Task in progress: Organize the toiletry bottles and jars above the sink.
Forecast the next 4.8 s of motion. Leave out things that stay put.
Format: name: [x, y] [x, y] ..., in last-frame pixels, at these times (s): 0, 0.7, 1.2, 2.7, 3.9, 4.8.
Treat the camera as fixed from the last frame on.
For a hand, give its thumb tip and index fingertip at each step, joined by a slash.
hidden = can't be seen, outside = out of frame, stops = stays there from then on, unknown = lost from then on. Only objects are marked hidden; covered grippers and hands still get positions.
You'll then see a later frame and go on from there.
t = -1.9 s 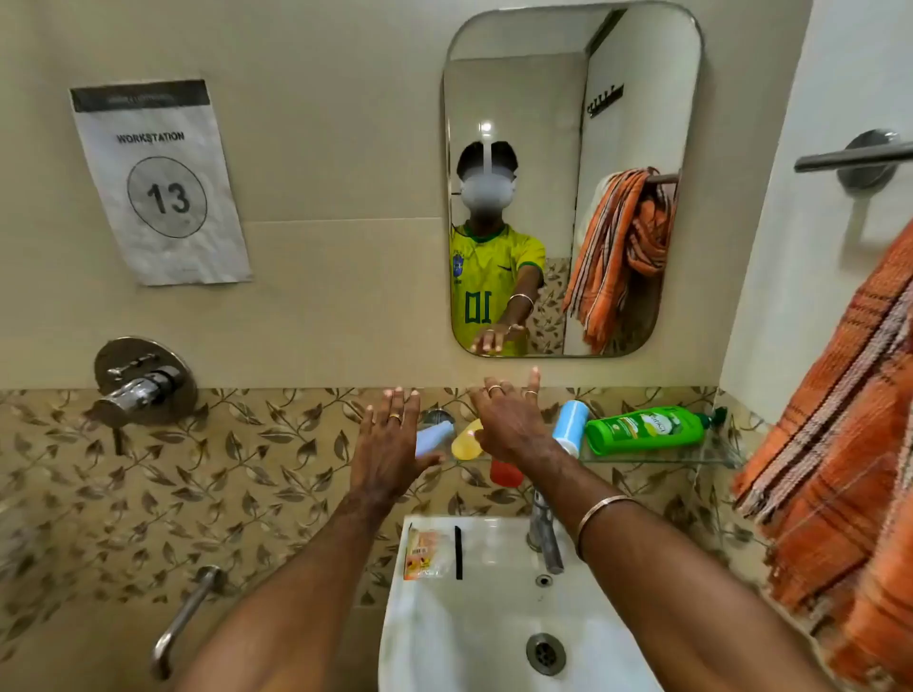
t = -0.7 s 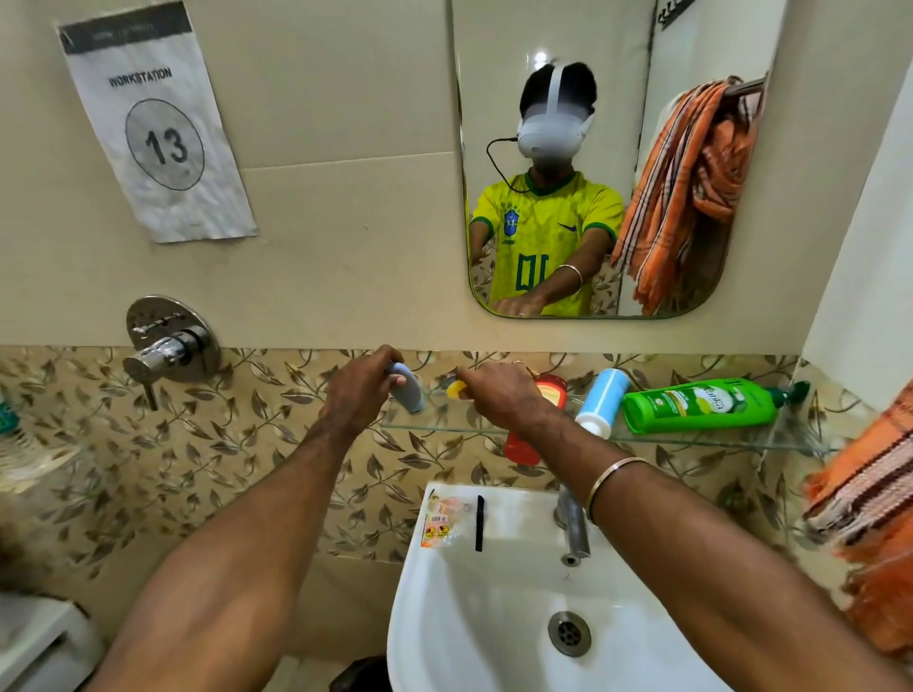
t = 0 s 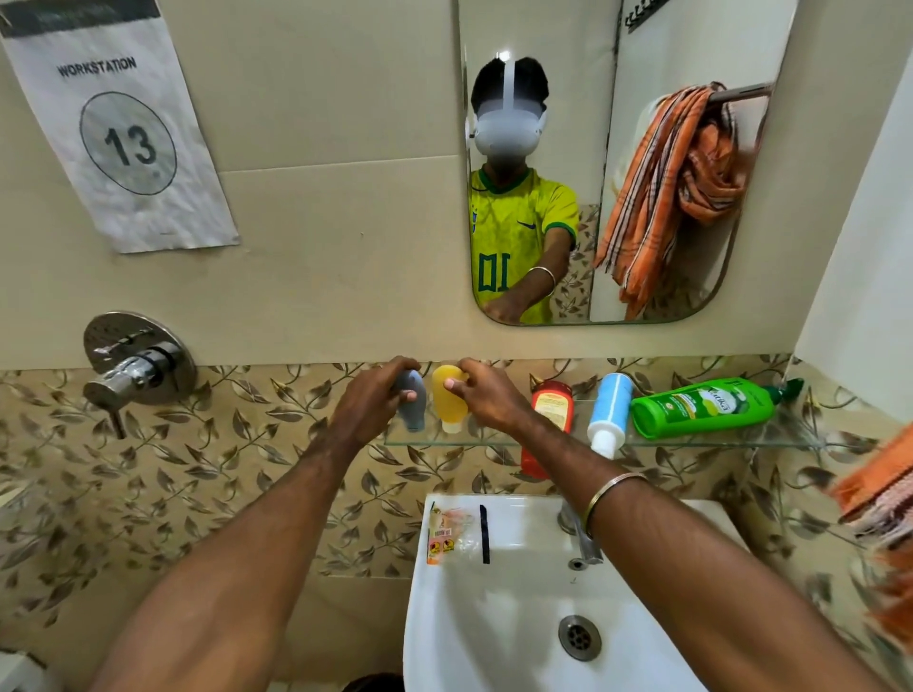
red shampoo bottle: [548, 424] [548, 424] [547, 421] [499, 376] stops
light blue pump bottle: [611, 410] [611, 410] [607, 416] [554, 385] [545, 383] [545, 383]
left hand: [410, 397]/[416, 368] [507, 447]/[491, 370] [533, 480]/[550, 443] [505, 343]/[517, 307] [564, 311]/[561, 253] [685, 401]/[661, 403]
right hand: [445, 378]/[451, 372] [565, 359]/[548, 333] [625, 448]/[585, 398] [556, 396]/[560, 355] [685, 384]/[690, 353] [709, 415]/[721, 416]

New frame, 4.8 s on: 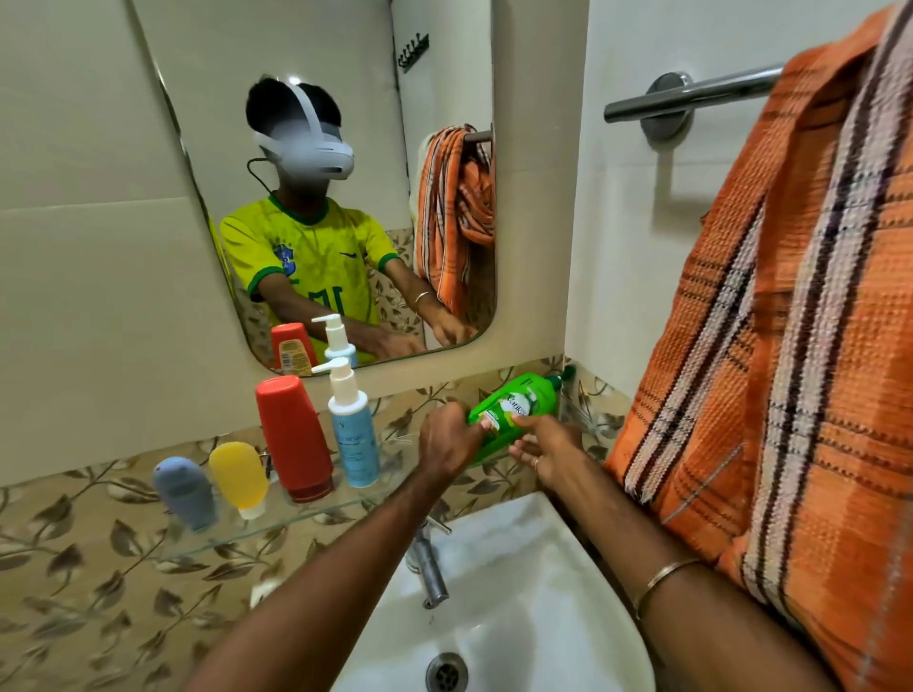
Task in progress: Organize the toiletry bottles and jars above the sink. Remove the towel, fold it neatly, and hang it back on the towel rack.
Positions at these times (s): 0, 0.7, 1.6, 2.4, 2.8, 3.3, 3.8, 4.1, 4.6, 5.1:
green pump shampoo bottle: [509, 411] [435, 390] [414, 392] [406, 397] stops
orange plaid towel: [792, 357] [792, 357] [792, 357] [792, 357] [792, 357] [824, 303] [697, 292] [578, 293] [508, 322] outside
left hand: [486, 419]/[469, 424] [439, 444]/[415, 420] [439, 453]/[399, 425] [391, 576]/[384, 544] [520, 525]/[509, 485] [888, 337]/[717, 277] [692, 310]/[702, 289] [515, 442]/[543, 424] outside/[263, 661] unknown
right hand: [508, 426]/[519, 423] [437, 414]/[451, 372] [422, 419]/[433, 377] [465, 453]/[469, 399] [566, 454]/[559, 386] [895, 480]/outside [785, 377]/outside [586, 439]/[657, 330] outside/[447, 530] unknown

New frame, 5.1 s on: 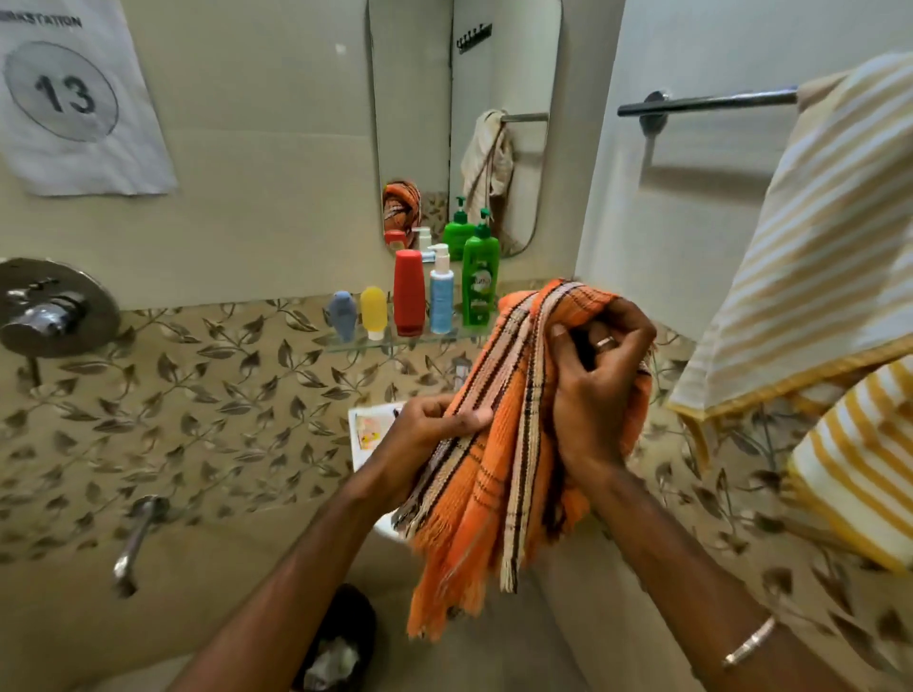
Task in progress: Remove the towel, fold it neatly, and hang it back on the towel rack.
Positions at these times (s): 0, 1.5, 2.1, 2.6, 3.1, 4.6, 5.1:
orange plaid towel: [506, 421] [562, 655] [562, 625] [563, 637] outside outside outside
left hand: [488, 417]/[495, 412] [543, 618]/[532, 552] [564, 687]/[565, 648] [550, 686]/[542, 669] [549, 623]/[550, 620] [490, 614]/[499, 621] [490, 599]/[495, 599]
right hand: [558, 331]/[605, 304] [638, 620]/[616, 610] [626, 603]/[598, 631] [626, 603]/[582, 617] [597, 685]/outside [514, 662]/[500, 666] [483, 629]/[481, 642]

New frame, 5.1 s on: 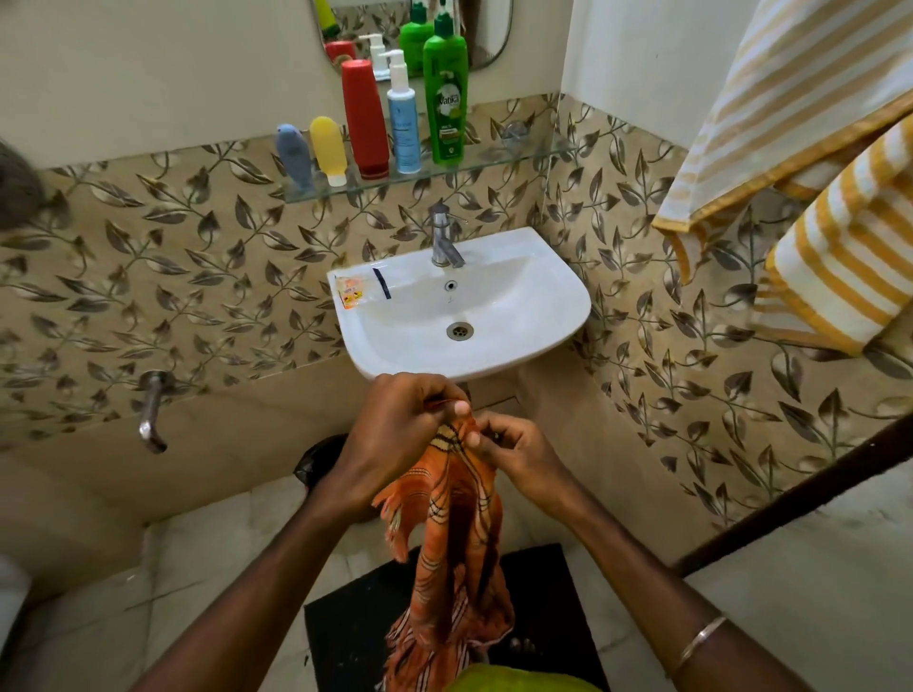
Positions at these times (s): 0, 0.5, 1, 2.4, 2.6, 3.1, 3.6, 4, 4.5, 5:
orange plaid towel: [449, 542] [456, 515] [469, 529] [470, 503] [465, 504] [503, 536] [497, 535] [485, 532] [474, 520] [494, 530]
left hand: [465, 405]/[469, 405] [427, 367]/[432, 365] [436, 412]/[434, 374] [419, 405]/[427, 412] [391, 407]/[393, 409] [482, 456]/[491, 447] [479, 435]/[490, 439] [455, 426]/[464, 429] [412, 411]/[421, 415] [452, 451]/[467, 398]
right hand: [462, 432]/[461, 442] [476, 463]/[476, 475] [481, 455]/[482, 468] [496, 452]/[493, 456] [493, 454]/[495, 461] [486, 449]/[483, 455] [491, 480]/[493, 475] [490, 472]/[496, 474] [502, 479]/[508, 493] [489, 459]/[495, 473]

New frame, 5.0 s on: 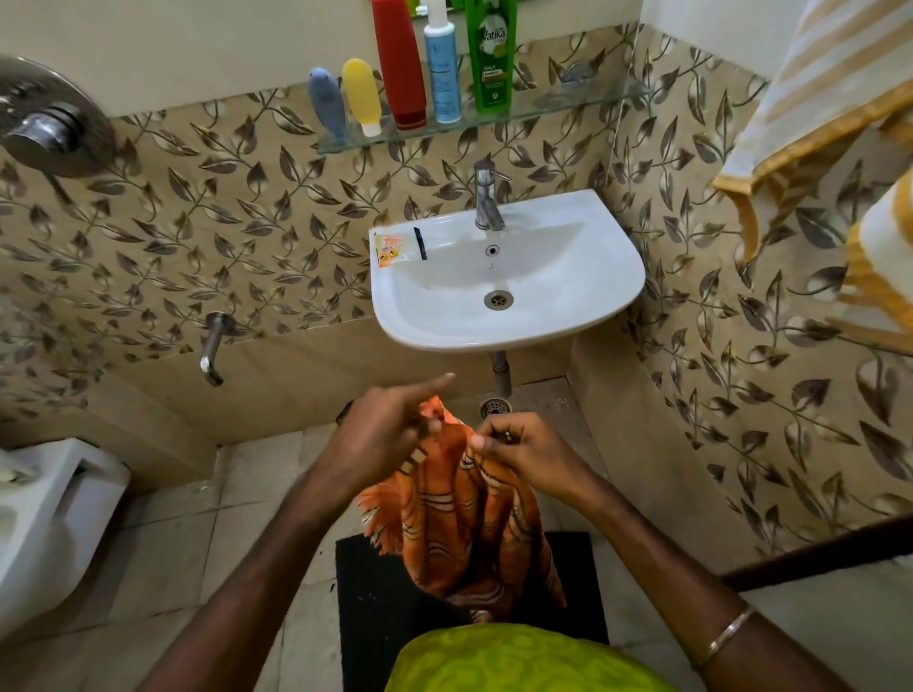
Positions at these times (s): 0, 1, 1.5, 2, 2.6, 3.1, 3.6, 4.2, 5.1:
orange plaid towel: [459, 511] [447, 507] [457, 515] [474, 522] [442, 505] [459, 522] [464, 523] [442, 502] [471, 523]
left hand: [428, 422]/[452, 369] [429, 415]/[433, 423] [432, 433]/[454, 390] [462, 438]/[468, 444] [414, 424]/[425, 429] [464, 457]/[487, 418] [458, 444]/[462, 452] [412, 410]/[417, 413] [471, 441]/[474, 442]
right hand: [470, 436]/[473, 452] [493, 461]/[498, 476] [476, 448]/[479, 459] [474, 449]/[477, 457] [488, 456]/[491, 462] [464, 442]/[466, 448] [487, 464]/[492, 471] [485, 457]/[487, 462] [481, 450]/[484, 449]

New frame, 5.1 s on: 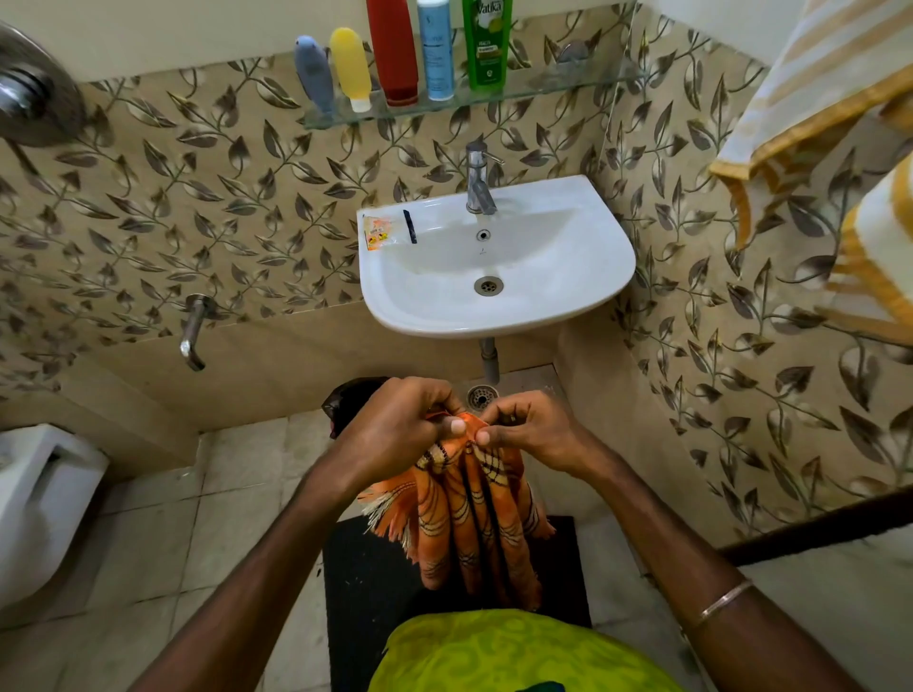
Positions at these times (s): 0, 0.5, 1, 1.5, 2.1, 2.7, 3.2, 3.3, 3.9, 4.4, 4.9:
orange plaid towel: [464, 507] [443, 486] [451, 490] [468, 505] [451, 499] [451, 489] [462, 500] [463, 500] [445, 483] [469, 500] [471, 501]
left hand: [464, 425]/[468, 426] [429, 405]/[433, 407] [433, 421]/[448, 369] [463, 428]/[465, 434] [461, 428]/[466, 436] [425, 419]/[436, 381] [463, 426]/[465, 433] [467, 425]/[472, 431] [419, 407]/[423, 415] [473, 432]/[487, 411] [470, 424]/[472, 431]
right hand: [474, 435]/[476, 433] [483, 422]/[488, 430] [472, 418]/[473, 423] [473, 434]/[474, 426] [482, 422]/[480, 427] [469, 416]/[471, 423] [475, 433]/[476, 424] [482, 435]/[480, 427] [497, 416]/[500, 423] [477, 419]/[477, 424] [493, 430]/[489, 426]

